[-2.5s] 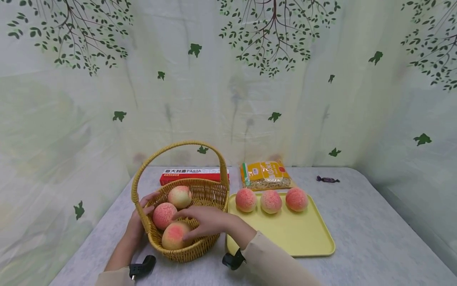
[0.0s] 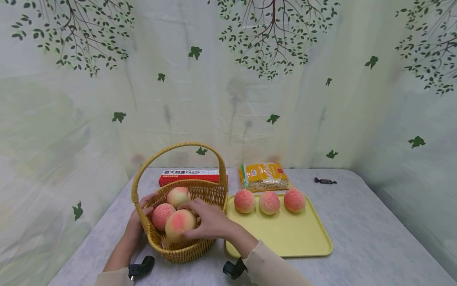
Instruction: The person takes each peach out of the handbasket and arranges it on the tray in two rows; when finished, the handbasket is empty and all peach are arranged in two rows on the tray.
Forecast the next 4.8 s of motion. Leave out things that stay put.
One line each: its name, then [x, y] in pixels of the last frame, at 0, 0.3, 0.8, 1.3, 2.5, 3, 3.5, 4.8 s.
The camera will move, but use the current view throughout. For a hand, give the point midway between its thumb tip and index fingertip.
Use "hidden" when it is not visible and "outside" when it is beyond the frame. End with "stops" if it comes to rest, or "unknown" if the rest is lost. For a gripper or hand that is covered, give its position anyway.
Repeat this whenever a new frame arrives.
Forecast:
yellow peach with a pink blush: [181, 226] [182, 224] [186, 220] [198, 216] [224, 215] [235, 219] [244, 223] [244, 228]
right hand: [174, 222] [175, 221] [180, 216] [190, 211] [217, 210] [228, 213] [237, 217] [238, 222]

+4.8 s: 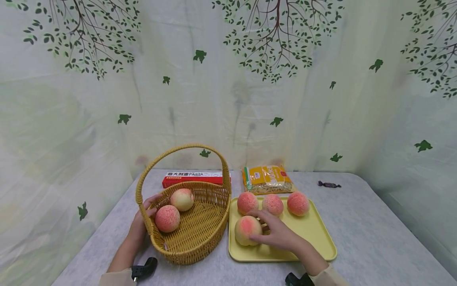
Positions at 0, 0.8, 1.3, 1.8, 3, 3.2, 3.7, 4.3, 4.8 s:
right hand: [241, 225] [240, 222] [237, 214] [224, 208] [190, 209] [186, 209] [173, 213] [166, 215] [165, 214]

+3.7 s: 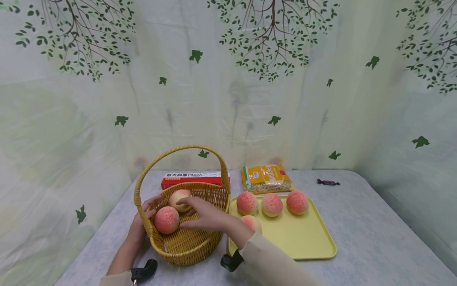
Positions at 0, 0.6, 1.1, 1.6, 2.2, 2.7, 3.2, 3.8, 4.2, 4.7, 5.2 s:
speckled pink peach: [167, 220] [167, 220] [167, 220] [168, 221] [170, 224] [170, 226] [170, 229] [169, 226] [171, 223] [176, 226] [182, 230]
right hand: [172, 214] [164, 217] [163, 215] [163, 219] [166, 220] [162, 223] [161, 227] [161, 224] [162, 221] [168, 223] [173, 227]

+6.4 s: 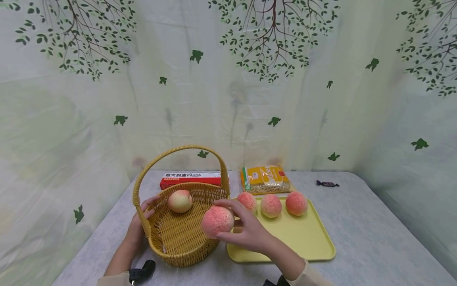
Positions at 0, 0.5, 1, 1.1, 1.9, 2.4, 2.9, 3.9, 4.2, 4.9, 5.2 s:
speckled pink peach: [218, 222] [242, 213] [257, 208] [260, 209] [274, 217] [276, 224] [278, 228] stops
right hand: [209, 217] [233, 208] [249, 204] [252, 204] [266, 211] [267, 216] [268, 221] [269, 221] [270, 218] [275, 209] [273, 203]

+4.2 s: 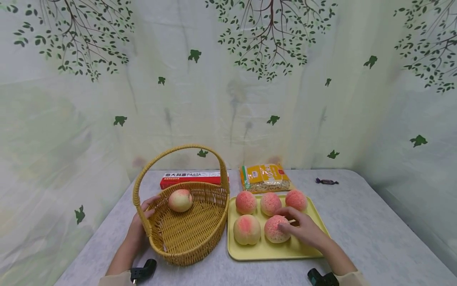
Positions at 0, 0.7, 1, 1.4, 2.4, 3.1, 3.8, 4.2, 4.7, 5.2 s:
right hand: [270, 217] [274, 207] [272, 202] [263, 195] [230, 191] [208, 196] [190, 194] [185, 191] [178, 191] [175, 190]

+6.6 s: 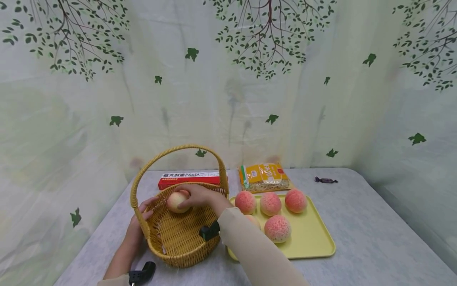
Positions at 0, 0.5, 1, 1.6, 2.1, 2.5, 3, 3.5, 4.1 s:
pale yellow and pink peach: [179, 202] [181, 204] [183, 205] [185, 210] [184, 206] [185, 206] [190, 206] [199, 206] [213, 207]
right hand: [170, 199] [176, 201] [176, 202] [175, 207] [177, 203] [176, 201] [180, 205] [189, 205] [204, 205]

